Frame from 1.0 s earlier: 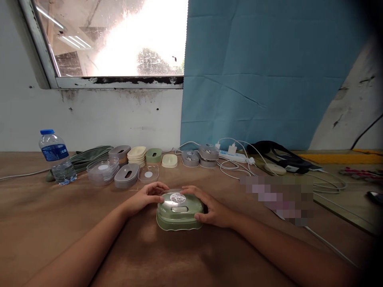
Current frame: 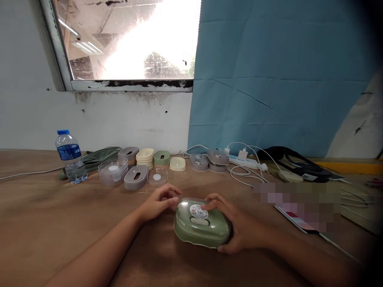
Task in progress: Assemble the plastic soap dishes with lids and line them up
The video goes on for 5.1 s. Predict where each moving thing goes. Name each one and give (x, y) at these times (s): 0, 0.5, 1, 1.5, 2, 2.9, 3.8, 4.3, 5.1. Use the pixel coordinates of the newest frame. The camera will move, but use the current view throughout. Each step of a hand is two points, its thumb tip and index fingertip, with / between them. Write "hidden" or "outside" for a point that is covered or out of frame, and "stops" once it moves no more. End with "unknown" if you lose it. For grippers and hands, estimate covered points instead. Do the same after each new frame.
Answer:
green soap dish: (202, 226) (195, 153) (201, 156) stops
clear lid with sticker: (200, 214) (195, 149) (200, 152) stops
cream soap dish tray: (177, 163) (177, 163) (175, 164) (184, 172) (189, 216) (190, 212) (194, 207) (194, 207) (197, 219)
grey slotted soap dish: (136, 177) (136, 177) (136, 177) (136, 177) (137, 172) (191, 217) (195, 212) (195, 211) (201, 223)
clear lid with sticker: (157, 176) (157, 176) (157, 176) (157, 176) (157, 176) (157, 176) (193, 188) (195, 198) (200, 210)
left hand: (178, 199)/(181, 195) (153, 183)/(154, 181) (153, 182)/(155, 182) (146, 177)/(148, 177) (141, 179)/(142, 177) (177, 223)/(182, 216) (175, 192)/(171, 188) (173, 205)/(172, 174) (175, 238)/(188, 199)
right hand: (221, 251)/(203, 210) (194, 162)/(199, 149) (181, 164)/(181, 159) (193, 181)/(189, 180) (214, 213)/(203, 215) (214, 239)/(195, 205) (212, 215)/(209, 190) (210, 216)/(202, 190) (219, 244)/(197, 205)

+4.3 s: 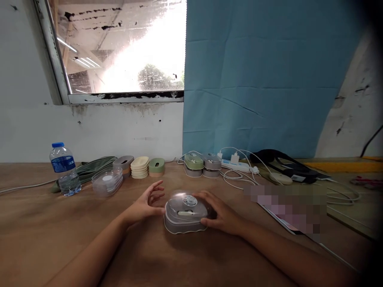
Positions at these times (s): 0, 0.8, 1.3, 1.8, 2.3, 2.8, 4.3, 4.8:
cream soap dish tray: (186, 214) (188, 225) (188, 228) (190, 227) (190, 222) hidden hidden hidden
grey slotted soap dish: (186, 218) (190, 229) (191, 232) (191, 231) (191, 226) (176, 189) (176, 168) (176, 168)
clear lid with sticker: (186, 204) (190, 216) (190, 219) (191, 219) (191, 215) (178, 184) (176, 164) (176, 164)
green soap dish: (157, 164) (157, 164) (157, 164) (157, 164) (157, 164) (157, 164) (175, 215) (187, 219)
left hand: (164, 212)/(164, 182) (166, 247)/(179, 206) (166, 250)/(178, 210) (169, 247)/(177, 209) (169, 233)/(177, 204) (150, 193)/(154, 190) (122, 181)/(124, 178) (143, 168)/(145, 165)
right hand: (201, 221)/(193, 196) (211, 251)/(188, 211) (213, 253)/(187, 214) (213, 251)/(187, 213) (217, 242)/(190, 211) (183, 200)/(179, 186) (198, 226)/(188, 220) (215, 220)/(201, 220)

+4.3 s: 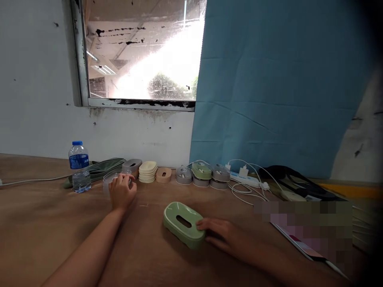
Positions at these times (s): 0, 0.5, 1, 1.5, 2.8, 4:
green soap dish: (184, 223) (196, 229) (190, 229) (186, 243) (196, 229) (174, 167)
cream soap dish tray: (148, 166) (150, 166) (180, 184) (193, 225) (196, 225) hidden
left hand: (132, 183)/(134, 181) (152, 172)/(153, 170) (167, 198)/(169, 193) (168, 233)/(174, 228) (175, 250)/(179, 207) (143, 185)/(143, 184)
right hand: (207, 238)/(197, 230) (225, 233)/(210, 232) (222, 227)/(205, 223) (211, 254)/(197, 223) (215, 253)/(213, 235) (175, 178)/(179, 174)

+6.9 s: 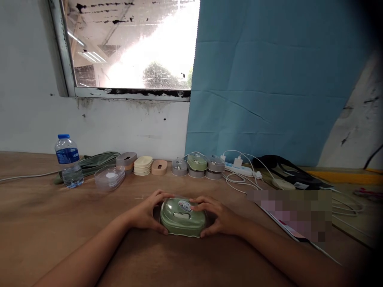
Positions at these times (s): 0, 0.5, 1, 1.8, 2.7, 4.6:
green soap dish: (183, 219) (182, 219) (182, 219) (181, 219) (173, 165) (182, 162)
clear lid with sticker: (184, 208) (182, 208) (181, 207) (181, 206) (174, 159) (182, 157)
pink slotted soap dish: (159, 167) (159, 167) (159, 167) (159, 167) (159, 167) (191, 216)
left hand: (165, 238)/(176, 197) (164, 236)/(168, 201) (164, 237)/(168, 203) (165, 236)/(169, 205) (139, 180)/(137, 179) unknown
right hand: (203, 239)/(192, 210) (201, 238)/(186, 207) (202, 236)/(183, 207) (199, 235)/(180, 207) (176, 177)/(175, 162) (224, 228)/(204, 215)

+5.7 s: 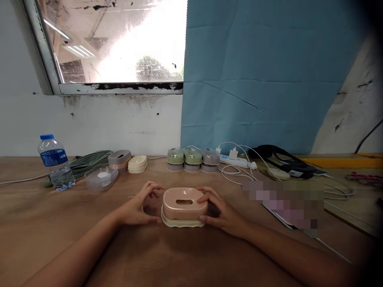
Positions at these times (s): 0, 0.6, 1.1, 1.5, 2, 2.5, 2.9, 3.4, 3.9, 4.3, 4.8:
pink slotted soap dish: (184, 203) (184, 212) (183, 212) (183, 213) (183, 213) (182, 214) (183, 214) (184, 215) (184, 218) (157, 184) (152, 165)
cream soap dish tray: (183, 222) (182, 210) (182, 211) (182, 210) (182, 210) (182, 211) (183, 211) (184, 211) (183, 213) hidden hidden
clear lid with sticker: (102, 175) (102, 175) (103, 176) (107, 164) (179, 196) (182, 200) (183, 202) (185, 203) (185, 206) (158, 176) (157, 166)
left hand: (159, 222)/(166, 192) (158, 216)/(168, 201) (98, 181)/(107, 177) (110, 165)/(105, 162) (159, 186)/(154, 185) (164, 190)/(165, 191) (167, 206)/(173, 192) (168, 208)/(175, 193) (166, 205)/(171, 189) (134, 180)/(131, 178) (125, 179)/(121, 178)
right hand: (201, 217)/(199, 204) (212, 237)/(197, 213) (213, 235)/(197, 212) (211, 233)/(195, 203) (205, 220)/(195, 199) (203, 225)/(193, 202) (206, 223)/(195, 206) (208, 224)/(197, 206) (209, 229)/(190, 209) (160, 194)/(155, 181) (149, 166)/(150, 161)

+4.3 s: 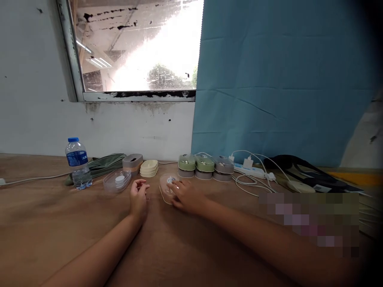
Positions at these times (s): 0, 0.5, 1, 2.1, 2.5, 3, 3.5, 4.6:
pink slotted soap dish: (170, 189) (164, 169) (169, 169) stops
clear lid with sticker: (171, 182) (169, 171) (169, 164) stops
cream soap dish tray: (149, 166) (149, 166) (146, 167) (201, 221) (201, 224) (200, 219) stops
grey slotted soap dish: (132, 160) (132, 160) (132, 160) (158, 160) (172, 160) (202, 223) (201, 220) (200, 220)
clear lid with sticker: (117, 180) (117, 180) (117, 180) (117, 180) (117, 180) (117, 180) (117, 180) (128, 169)
left hand: (148, 184)/(145, 182) (140, 182)/(137, 181) (134, 179)/(131, 178) unknown
right hand: (173, 200)/(168, 186) (160, 170)/(161, 165) (147, 169)/(148, 166) (223, 220)/(218, 226) (227, 207)/(216, 197) (211, 214)/(204, 207) (208, 217)/(200, 205) (207, 218)/(200, 203)

